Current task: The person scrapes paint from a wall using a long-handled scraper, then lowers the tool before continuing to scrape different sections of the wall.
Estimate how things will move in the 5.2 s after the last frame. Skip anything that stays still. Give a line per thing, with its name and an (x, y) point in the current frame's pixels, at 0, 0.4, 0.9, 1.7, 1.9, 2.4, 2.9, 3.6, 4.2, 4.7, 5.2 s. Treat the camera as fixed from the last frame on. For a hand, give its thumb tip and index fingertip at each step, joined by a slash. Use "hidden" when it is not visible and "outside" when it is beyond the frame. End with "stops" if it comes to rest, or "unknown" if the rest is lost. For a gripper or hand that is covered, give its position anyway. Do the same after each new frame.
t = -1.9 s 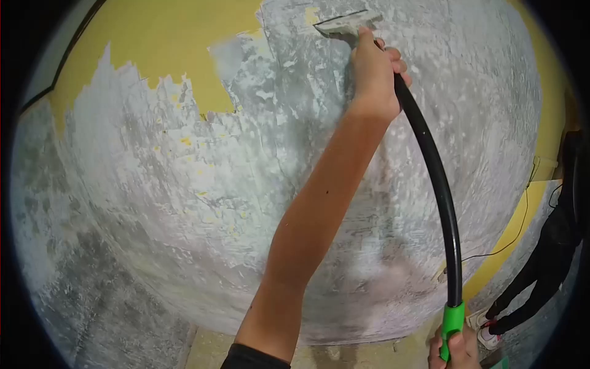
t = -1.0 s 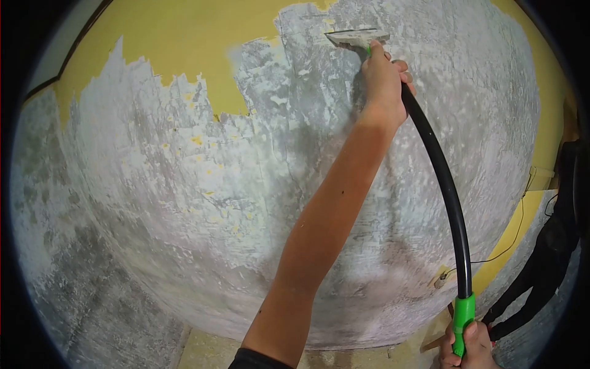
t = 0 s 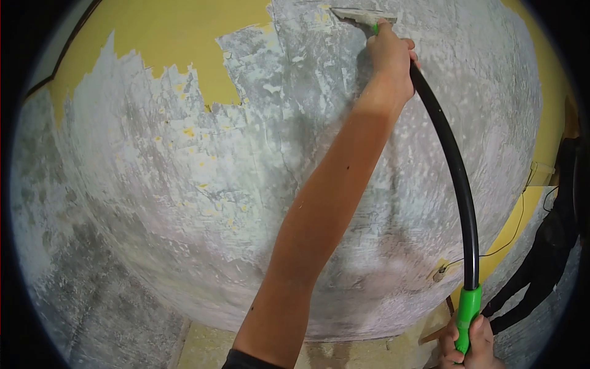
long-handled black and green paint scraper: (463, 187) (465, 199) (455, 179) (459, 185) (459, 188) (460, 193) (455, 194) (466, 172) (477, 179) (451, 194) (445, 202)
left hand: (381, 23)/(394, 35) (379, 34)/(393, 46) (369, 26)/(388, 36) (379, 26)/(396, 29) (374, 30)/(397, 39) (368, 32)/(390, 41) (367, 33)/(381, 47) (373, 15)/(390, 20) (371, 10)/(386, 14) (369, 37)/(382, 49) (366, 45)/(382, 57)
right hand: (481, 313)/(453, 339) (486, 328)/(459, 352) (482, 319)/(456, 344) (480, 328)/(453, 350) (479, 328)/(452, 352) (483, 325)/(457, 350) (485, 325)/(459, 353) (491, 311)/(467, 339) (509, 306)/(481, 342) (475, 322)/(455, 348) (468, 322)/(449, 344)

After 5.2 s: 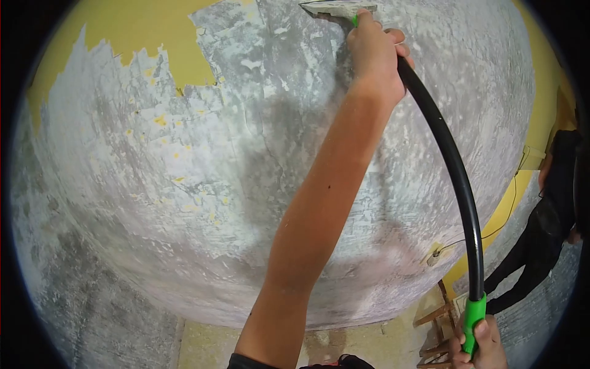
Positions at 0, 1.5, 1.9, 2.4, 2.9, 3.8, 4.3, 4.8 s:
long-handled black and green paint scraper: (463, 187) (485, 176) (459, 196) (345, 358) outside (385, 354) (368, 350) (348, 345)
left hand: (360, 13)/(379, 26) outside/(384, 10) (356, 15)/(376, 32) (303, 317)/(302, 327) (267, 361)/(277, 364) (320, 357)/(321, 358) unknown
right hand: (484, 316)/(462, 338) (503, 316)/(481, 334) (475, 319)/(458, 338) outside/(371, 368) outside/(363, 368) outside unknown

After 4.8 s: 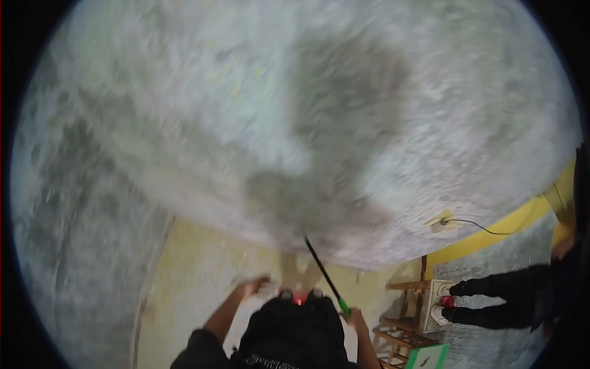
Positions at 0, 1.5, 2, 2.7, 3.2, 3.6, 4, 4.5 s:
long-handled black and green paint scraper: (328, 280) (282, 228) (278, 278) (301, 266) (310, 268) (351, 253) (432, 202) (566, 159)
left hand: (267, 277)/(274, 283) (215, 257)/(237, 239) (222, 244)/(248, 232) (276, 229)/(286, 232) (284, 217)/(293, 232) (340, 195)/(355, 217) (491, 97)/(501, 132) unknown
right hand: (339, 313)/(347, 315) (325, 301)/(330, 292) (323, 310)/(328, 301) (331, 305)/(331, 310) (333, 308)/(339, 312) (361, 303)/(360, 309) (382, 291)/(381, 287) (491, 317)/(482, 279)

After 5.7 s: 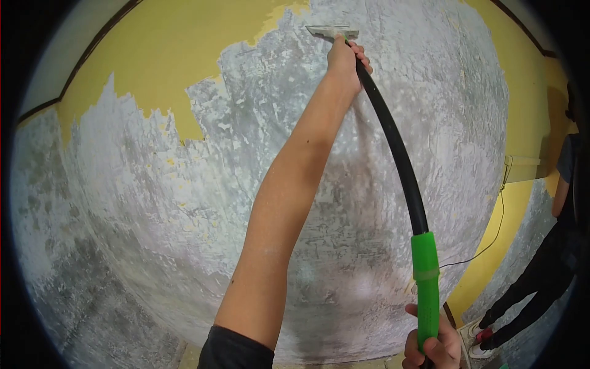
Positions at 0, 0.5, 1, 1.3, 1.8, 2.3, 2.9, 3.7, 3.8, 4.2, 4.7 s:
long-handled black and green paint scraper: (402, 161) (398, 165) (395, 173) (393, 180) (385, 173) (372, 175) (376, 183) (378, 164) (378, 169) (378, 169) (410, 151)
left hand: (339, 36)/(351, 45) (337, 38)/(347, 48) (332, 42)/(343, 52) (333, 46)/(344, 55) (335, 38)/(341, 49) (337, 43)/(342, 59) (344, 52)/(344, 62) (345, 40)/(344, 50) (346, 42)/(345, 53) (347, 43)/(348, 57) (348, 31)/(355, 43)
right hand: (429, 337)/(410, 310) (425, 337)/(407, 310) (430, 337)/(402, 315) (429, 340)/(399, 318) (417, 325)/(385, 311) (404, 347)/(363, 327) (399, 343)/(371, 342) (407, 329)/(383, 310) (407, 332)/(388, 308) (404, 335)/(399, 302) (458, 314)/(430, 300)

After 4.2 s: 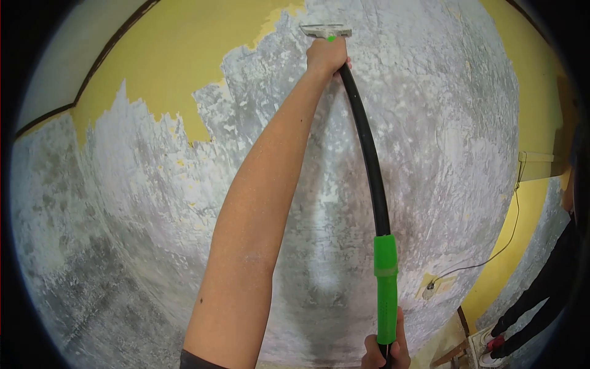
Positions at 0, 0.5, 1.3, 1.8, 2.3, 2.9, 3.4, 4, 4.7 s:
long-handled black and green paint scraper: (372, 164) (404, 143) (420, 127) (441, 126) (434, 128) (423, 119) (430, 105) (451, 89) (447, 101)
left hand: (342, 40)/(344, 53) (342, 28)/(350, 39) (349, 23)/(358, 29) (347, 15)/(358, 22) (349, 22)/(362, 28) (332, 18)/(341, 28) (336, 12)/(350, 18) (334, 5)/(348, 16) (334, 9)/(356, 13)
right hand: (399, 344)/(396, 307) (457, 324)/(428, 307) (471, 333)/(441, 322) (493, 335)/(471, 322) (490, 342)/(465, 328) (484, 322)/(476, 324) (495, 331)/(482, 331) (541, 305)/(541, 299) (521, 316)/(527, 306)

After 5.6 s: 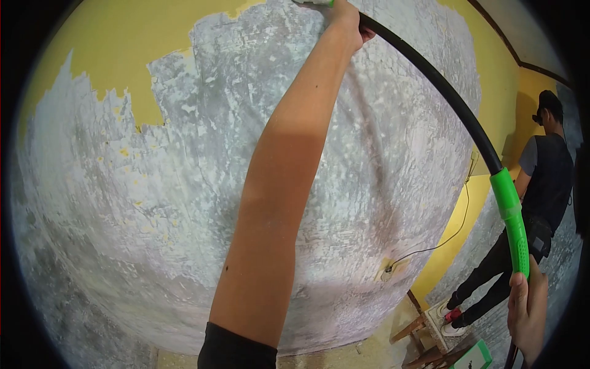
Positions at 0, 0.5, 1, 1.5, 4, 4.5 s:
long-handled black and green paint scraper: (461, 108) (459, 107) (467, 108) (463, 115) hidden (280, 329)
right hand: (519, 275)/(522, 258) (517, 271)/(515, 257) (521, 277)/(524, 274) (520, 283)/(524, 264) unknown

